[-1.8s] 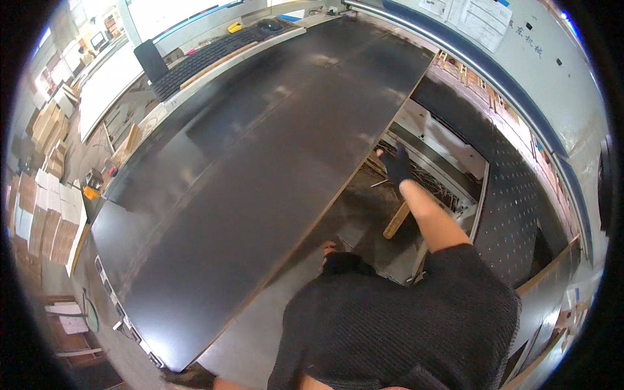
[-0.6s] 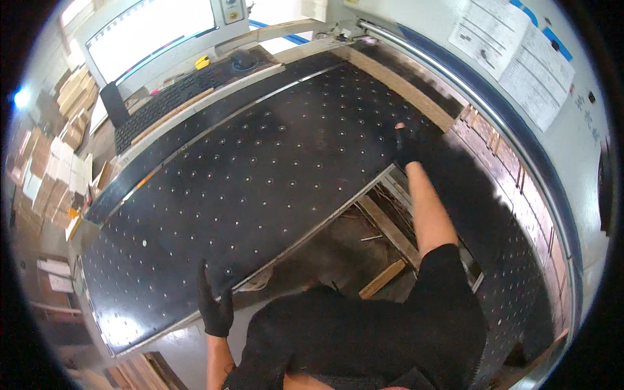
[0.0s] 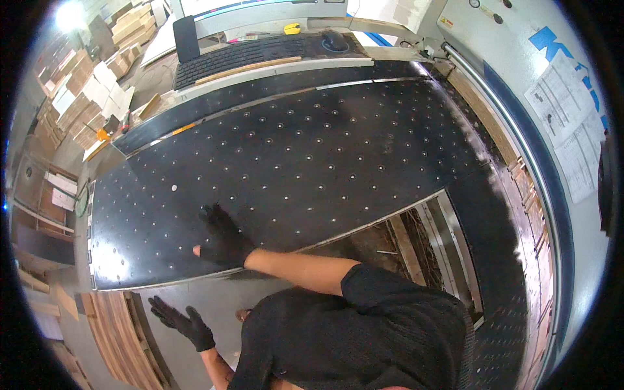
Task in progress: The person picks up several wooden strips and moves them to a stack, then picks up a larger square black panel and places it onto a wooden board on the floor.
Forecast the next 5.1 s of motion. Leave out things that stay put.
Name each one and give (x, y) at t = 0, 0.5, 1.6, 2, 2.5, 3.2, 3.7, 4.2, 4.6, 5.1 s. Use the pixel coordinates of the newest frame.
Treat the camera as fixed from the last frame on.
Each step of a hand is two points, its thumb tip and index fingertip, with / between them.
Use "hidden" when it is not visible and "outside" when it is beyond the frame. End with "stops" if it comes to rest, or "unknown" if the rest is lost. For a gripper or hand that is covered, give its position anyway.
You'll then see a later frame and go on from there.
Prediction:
left hand: (187, 304)/(156, 297) (166, 304)/(148, 298) (202, 351)/(208, 354) (193, 322)/(195, 320) (240, 302)/(237, 297) (284, 308)/(288, 302) (272, 296)/(268, 285) (185, 290)/(186, 283) (123, 269)/(119, 261) (124, 267)/(119, 260)
right hand: (200, 245)/(208, 207) (209, 254)/(212, 230) (212, 239)/(220, 220) (214, 240)/(223, 223) (218, 237)/(224, 221) (215, 246)/(222, 225) (209, 262)/(205, 242) (211, 253)/(210, 234) (220, 236)/(227, 221) (223, 230)/(234, 216)

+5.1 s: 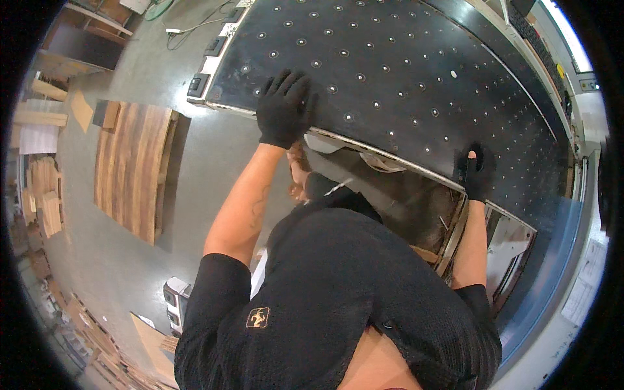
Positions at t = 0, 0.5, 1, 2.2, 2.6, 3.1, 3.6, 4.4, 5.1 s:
left hand: (313, 94)/(308, 79) (313, 97)/(311, 82) (312, 96)/(309, 82) (334, 106)/(321, 85) (358, 113)/(347, 86) (381, 98)/(372, 68) (373, 83)/(373, 68) (427, 130)/(423, 104) (462, 150)/(465, 133)
right hand: (472, 151)/(479, 145) (473, 152)/(481, 146) (474, 152)/(480, 146) (458, 163)/(468, 151) (455, 162)/(464, 148) (460, 156)/(470, 147) (458, 156)/(467, 147) (486, 167)/(491, 160) (486, 167)/(488, 165)

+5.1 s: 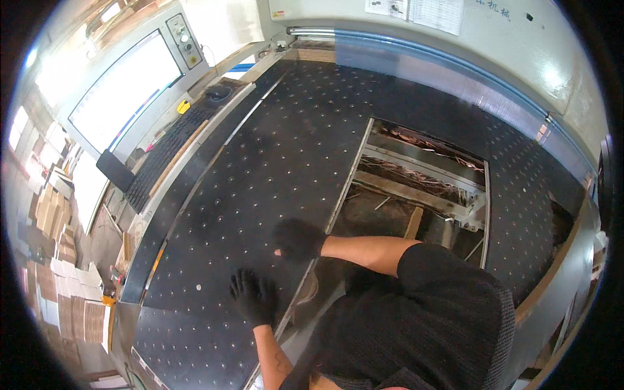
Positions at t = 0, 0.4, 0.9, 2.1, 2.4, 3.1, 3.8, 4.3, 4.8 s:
left hand: (264, 282)/(250, 274) (251, 284)/(235, 279) (253, 271)/(237, 270) (277, 247)/(259, 243) (275, 246)/(258, 242) (271, 248)/(253, 246) (282, 246)/(264, 240) (283, 244)/(265, 239) (287, 242)/(271, 236)
right hand: (280, 255)/(281, 245) (288, 251)/(281, 237) (308, 219)/(299, 206) (306, 205)/(303, 193) (308, 209)/(302, 196) (311, 214)/(303, 203) stops

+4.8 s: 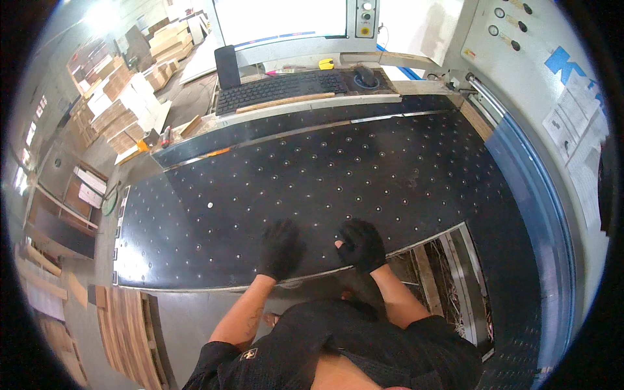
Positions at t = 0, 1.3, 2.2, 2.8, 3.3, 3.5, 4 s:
left hand: (302, 245)/(296, 228) (300, 245)/(293, 227) (263, 294)/(253, 271) (247, 277)/(235, 260) (305, 255)/(293, 235) (309, 252)/(297, 234) (301, 251)/(290, 235)
right hand: (340, 244)/(344, 231) (334, 246)/(339, 230) (349, 230)/(355, 224) (348, 228)/(355, 219) (350, 236)/(354, 229) (376, 228)/(381, 219) (384, 226)/(390, 211)

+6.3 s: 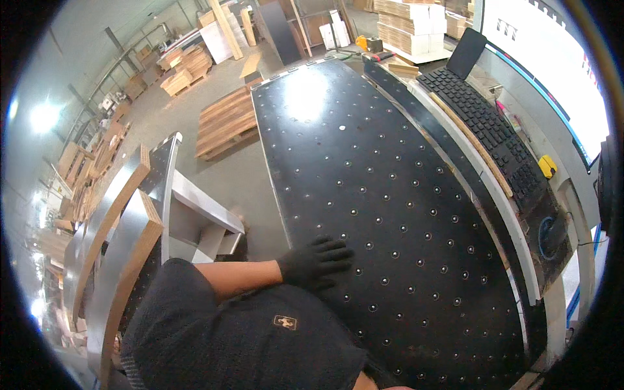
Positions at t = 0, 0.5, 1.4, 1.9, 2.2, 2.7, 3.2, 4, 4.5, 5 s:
left hand: (333, 282)/(351, 263) (333, 282)/(349, 262) (334, 280)/(350, 262) (333, 279)/(349, 261) (332, 280)/(349, 261) (332, 280)/(347, 263) (334, 279)/(348, 263) (332, 280)/(346, 264) (327, 280)/(345, 264) (315, 283)/(340, 278)

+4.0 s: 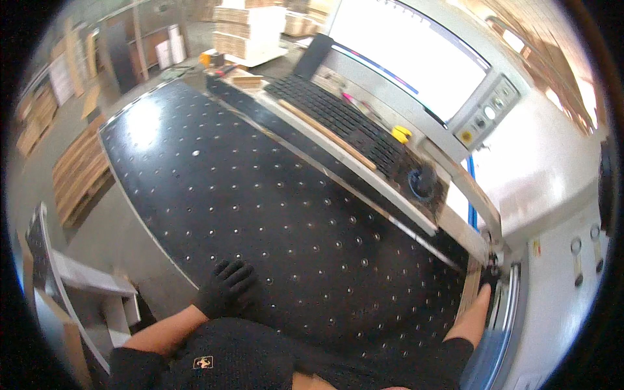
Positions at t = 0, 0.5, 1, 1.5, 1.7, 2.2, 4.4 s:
left hand: (251, 299)/(253, 280) (246, 301)/(253, 280) (238, 309)/(256, 294) (215, 276)/(227, 264) (219, 278)/(229, 264) (220, 274)/(227, 259) (221, 272)/(227, 254)
right hand: (492, 260)/(496, 265) (364, 290)/(384, 285) (274, 306)/(300, 304) (278, 307)/(294, 309) (280, 308)/(297, 308) (277, 304)/(293, 305) (335, 346)/(361, 343)

